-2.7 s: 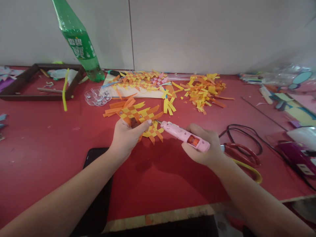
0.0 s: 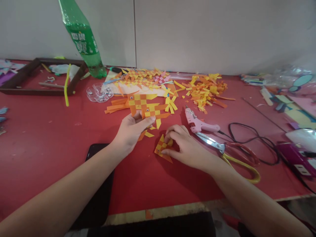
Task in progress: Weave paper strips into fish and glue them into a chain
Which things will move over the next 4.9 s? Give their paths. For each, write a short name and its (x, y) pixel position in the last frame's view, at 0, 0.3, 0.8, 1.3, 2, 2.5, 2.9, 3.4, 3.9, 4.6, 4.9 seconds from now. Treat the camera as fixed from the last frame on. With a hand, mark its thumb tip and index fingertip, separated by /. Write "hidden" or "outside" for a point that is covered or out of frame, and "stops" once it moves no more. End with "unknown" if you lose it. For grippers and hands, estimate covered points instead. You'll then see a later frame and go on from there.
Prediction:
chain of woven orange and yellow paper fish: (146, 108) (146, 109) (151, 111) (153, 112) (158, 116) (159, 118) (160, 118) (164, 117) (164, 117) (167, 120) (169, 119)
woven orange and yellow paper fish: (163, 147) (165, 151) (172, 135) (170, 134) (172, 136) (173, 137) (172, 138) (172, 138) (172, 139) (173, 142) (173, 142)
left hand: (156, 118)/(150, 118) (156, 119)/(146, 121) (161, 124)/(154, 118) (164, 126)/(157, 117) (170, 135)/(161, 121) (170, 137)/(162, 122) (170, 135)/(163, 122) (170, 136)/(156, 109) (171, 137)/(162, 114) (172, 143)/(162, 118) (173, 139)/(170, 130)
right hand: (162, 151)/(166, 145) (165, 148)/(170, 144) (174, 131)/(177, 128) (172, 132)/(177, 129) (170, 136)/(175, 131) (170, 136)/(171, 122) (170, 138)/(174, 134) (171, 137)/(176, 133) (171, 135)/(175, 135) (172, 139)/(172, 138) (172, 137)/(172, 136)

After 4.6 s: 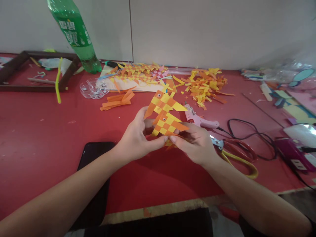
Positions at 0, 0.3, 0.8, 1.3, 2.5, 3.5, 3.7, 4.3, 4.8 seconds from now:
pink hot glue gun: (198, 119) (198, 119) (198, 119) (198, 119) (200, 125) (185, 130) (185, 131) (185, 132) (185, 136)
chain of woven orange and yellow paper fish: (165, 117) (167, 116) (161, 115) (163, 111) (139, 101) (134, 99) (135, 99) (133, 99) (129, 98)
woven orange and yellow paper fish: (171, 140) (171, 140) (167, 138) (168, 134) (154, 115) (150, 113) (150, 113) (149, 112) (145, 109)
left hand: (171, 140)/(160, 115) (172, 137)/(168, 128) (168, 128)/(164, 123) (169, 128)/(157, 129) (151, 112)/(143, 110) (150, 113)/(137, 105) (150, 113)/(136, 106) (149, 114)/(136, 106) (146, 110)/(133, 106)
right hand: (170, 137)/(171, 136) (170, 135)/(170, 134) (169, 134)/(173, 134) (171, 130)/(173, 130) (193, 131)/(188, 126) (188, 136)/(194, 141) (188, 136)/(197, 141) (189, 137)/(198, 142) (186, 138)/(183, 136)

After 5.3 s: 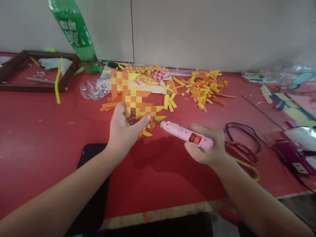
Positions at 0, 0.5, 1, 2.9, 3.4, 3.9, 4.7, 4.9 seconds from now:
pink hot glue gun: (187, 134) (186, 135) (188, 134) (199, 121) stops
chain of woven orange and yellow paper fish: (135, 100) (135, 100) (134, 99) (122, 98) (138, 105) (142, 108) (145, 108) (146, 108)
woven orange and yellow paper fish: (150, 115) (150, 114) (149, 114) (137, 108) (147, 114) (150, 115) stops
woven orange and yellow paper fish: (145, 132) (145, 132) (145, 132) (153, 133) (160, 131) (160, 130) (164, 131) (165, 131)
left hand: (150, 116)/(136, 109) (149, 117)/(137, 110) (149, 116)/(135, 111) (138, 107)/(131, 106) (149, 118)/(139, 109) (151, 120)/(142, 108) (157, 124)/(151, 117) (157, 123)/(151, 118)
right hand: (189, 139)/(196, 145) (189, 139)/(196, 145) (191, 138)/(199, 145) (150, 134)/(153, 132) (159, 130)/(158, 127) (159, 130)/(157, 127) (160, 128)/(161, 126) (161, 128)/(162, 123)

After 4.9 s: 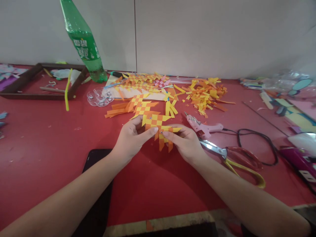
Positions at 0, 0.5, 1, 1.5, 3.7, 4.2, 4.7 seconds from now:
chain of woven orange and yellow paper fish: (149, 115) (149, 115) (152, 117) (157, 125) (151, 92) (163, 90) (163, 90)
woven orange and yellow paper fish: (155, 122) (155, 122) (156, 123) (159, 127) (155, 137) stops
woven orange and yellow paper fish: (167, 137) (167, 137) (167, 138) (168, 146) (159, 143) (170, 144) (170, 144)
long translucent glue stick: hidden hidden hidden hidden hidden (176, 72) (215, 13)
left hand: (160, 129)/(154, 125) (162, 132)/(154, 127) (165, 135)/(155, 128) (167, 139)/(159, 132) (154, 132)/(146, 138) (153, 131)/(147, 139) (151, 127)/(146, 135)
right hand: (163, 133)/(164, 129) (164, 132)/(165, 132) (164, 135)/(164, 133) (163, 136)/(163, 139) (174, 85)/(175, 81) (180, 75)/(180, 71) (212, 20)/outside

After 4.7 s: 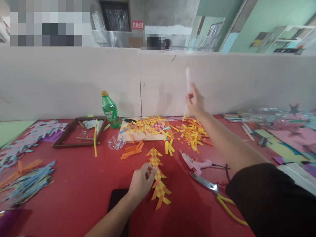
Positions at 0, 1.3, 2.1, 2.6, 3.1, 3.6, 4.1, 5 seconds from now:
pink hot glue gun: (195, 163) (198, 153) (167, 154) (162, 155) (161, 156) (161, 159) (161, 161) (201, 147)
long translucent glue stick: (188, 92) (241, 213) (244, 196) (238, 187) (248, 201) (248, 192) (237, 182) (220, 146)
left hand: (155, 168)/(153, 174) (155, 165)/(153, 170) (172, 179)/(172, 176) (167, 177)/(168, 180) (166, 179)/(166, 182) (166, 183)/(165, 185) (165, 186)/(165, 187) (175, 191)/(176, 184)
right hand: (186, 96)/(189, 84) (201, 164)/(196, 159) (205, 157)/(188, 154) (197, 165)/(195, 162) (198, 169)/(195, 168) (197, 169)/(196, 166) (200, 171)/(198, 177) (206, 150)/(201, 160)

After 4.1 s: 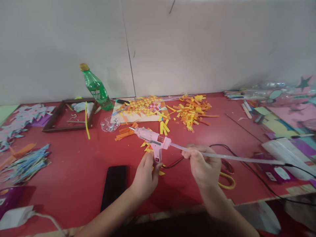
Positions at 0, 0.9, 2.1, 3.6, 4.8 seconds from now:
pink hot glue gun: (154, 140) (196, 125) (195, 136) stops
chain of woven orange and yellow paper fish: (149, 149) (149, 149) (149, 149) (149, 149) (134, 157)
woven orange and yellow paper fish: (152, 153) (152, 153) (152, 153) hidden (137, 156)
woven orange and yellow paper fish: (160, 170) (160, 170) (160, 170) (160, 170) (150, 159)
long translucent glue stick: (227, 157) (216, 124) (218, 130) stops
small tassel with metal ring: hidden hidden hidden (160, 153) (169, 162)
left hand: (158, 163)/(158, 163) (167, 166)/(168, 160) unknown
right hand: (191, 149)/(189, 154) (201, 129)/(195, 138) (178, 147)/(178, 149) (159, 156)/(159, 156) (174, 153)/(171, 152)

